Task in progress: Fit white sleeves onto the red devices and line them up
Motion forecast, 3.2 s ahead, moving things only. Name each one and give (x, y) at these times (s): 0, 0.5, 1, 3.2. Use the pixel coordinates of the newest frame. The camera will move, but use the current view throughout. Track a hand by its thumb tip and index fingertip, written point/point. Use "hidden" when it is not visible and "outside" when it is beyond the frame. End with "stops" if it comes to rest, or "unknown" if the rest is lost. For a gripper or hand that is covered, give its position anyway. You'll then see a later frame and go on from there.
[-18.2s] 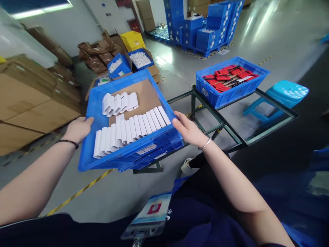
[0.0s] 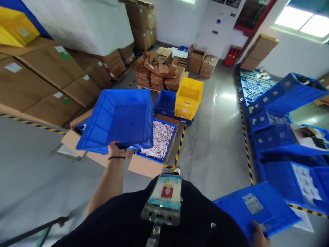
empty blue bin: hidden (153, 98) (155, 86) (168, 86)
empty blue bin with grid bottom: (254, 211) (238, 135) (228, 92) (199, 81)

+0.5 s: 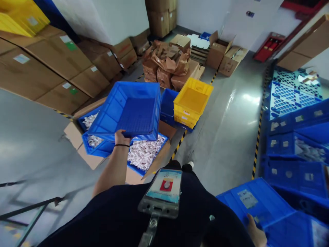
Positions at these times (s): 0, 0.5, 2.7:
empty blue bin: (130, 111) (148, 89) (168, 88)
empty blue bin with grid bottom: (232, 181) (239, 111) (206, 86)
left hand: (123, 122)/(126, 124) (142, 101)/(143, 104) (189, 99)/(190, 102)

